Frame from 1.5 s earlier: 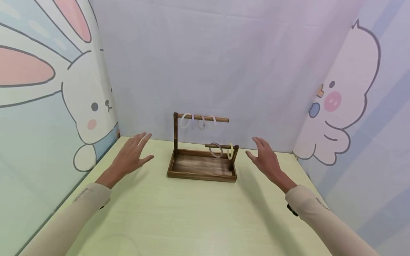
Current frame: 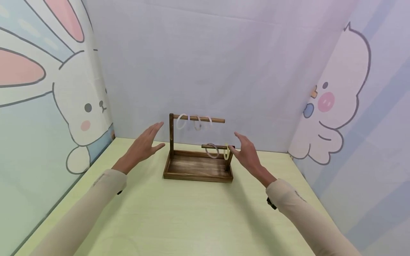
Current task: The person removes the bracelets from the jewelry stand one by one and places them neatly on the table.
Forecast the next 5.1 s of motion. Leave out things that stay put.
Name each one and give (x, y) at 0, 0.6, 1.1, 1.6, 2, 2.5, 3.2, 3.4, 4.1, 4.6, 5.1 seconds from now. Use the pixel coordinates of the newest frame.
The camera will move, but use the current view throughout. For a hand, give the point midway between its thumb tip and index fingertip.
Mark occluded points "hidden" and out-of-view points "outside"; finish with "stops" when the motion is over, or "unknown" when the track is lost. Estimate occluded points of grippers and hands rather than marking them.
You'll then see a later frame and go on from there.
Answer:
white translucent bangle: (209, 124) (209, 124) (209, 124) (209, 124) (209, 124) (208, 124) (210, 124) (213, 124) (218, 125) (221, 126) (226, 126)
left hand: (161, 134) (167, 128) (168, 124) (169, 121) stops
right hand: (233, 140) (222, 135) (214, 132) (210, 129) (209, 127) (208, 126) (212, 125) (214, 125) (221, 125) (225, 124) (231, 125)

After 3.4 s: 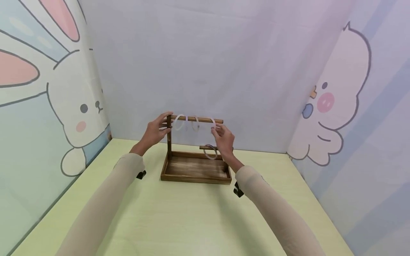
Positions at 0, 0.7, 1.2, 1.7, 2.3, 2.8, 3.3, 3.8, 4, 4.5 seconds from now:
white translucent bangle: (211, 124) (217, 126) (220, 126) (225, 127) (226, 132) (215, 137) (205, 141) (194, 146) (191, 148) (183, 158)
right hand: (213, 126) (219, 125) (223, 125) (230, 126) (231, 131) (221, 136) (210, 140) (199, 145) (196, 147) (188, 157)

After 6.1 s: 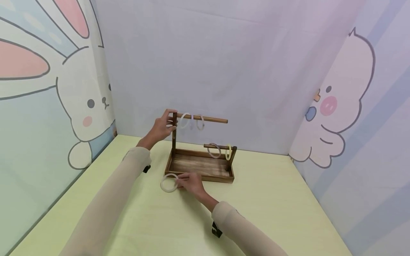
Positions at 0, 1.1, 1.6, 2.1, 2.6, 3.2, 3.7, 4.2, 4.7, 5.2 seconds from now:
right hand: (174, 182) (177, 183) (178, 183) (178, 184) (178, 185) (182, 180) (187, 169) (193, 152) (199, 142) (203, 134)

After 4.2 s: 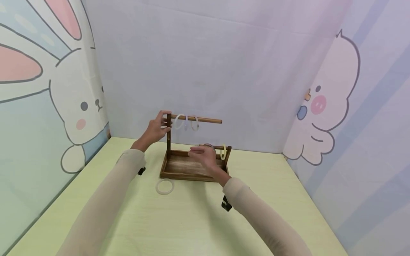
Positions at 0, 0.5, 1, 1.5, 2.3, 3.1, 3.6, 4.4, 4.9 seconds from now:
pale gray-pink translucent bangle: (195, 123) (195, 123) (195, 123) (195, 123) (195, 123) (196, 124) (204, 125) (211, 126) (216, 126)
right hand: (188, 152) (194, 143) (197, 134) (198, 130) (198, 125) (200, 125) (208, 126) (215, 127) (221, 127)

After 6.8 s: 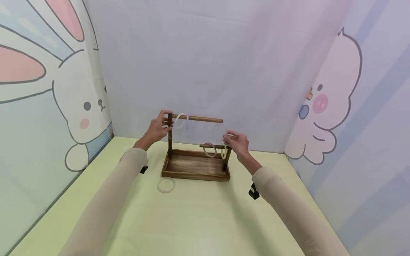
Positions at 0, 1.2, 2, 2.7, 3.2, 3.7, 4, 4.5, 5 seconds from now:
pale gray-pink translucent bangle: (218, 132) (200, 145) (192, 157) (189, 167) (187, 174) (186, 178) (185, 181) (183, 184) (183, 186)
right hand: (226, 134) (207, 146) (199, 157) (195, 168) (194, 174) (192, 178) (191, 182) (189, 185) (189, 187)

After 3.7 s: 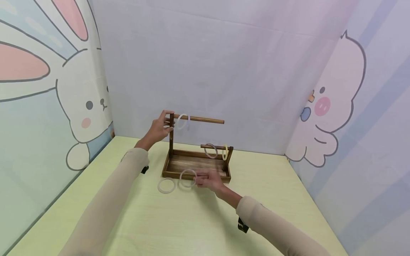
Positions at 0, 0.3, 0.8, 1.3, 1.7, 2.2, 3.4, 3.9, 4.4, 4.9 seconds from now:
pale gray-pink translucent bangle: (188, 178) (187, 182) (185, 185) stops
right hand: (194, 179) (193, 183) (190, 186) (191, 188) (192, 187) (192, 188) (192, 189) (192, 184) (189, 177) (188, 167)

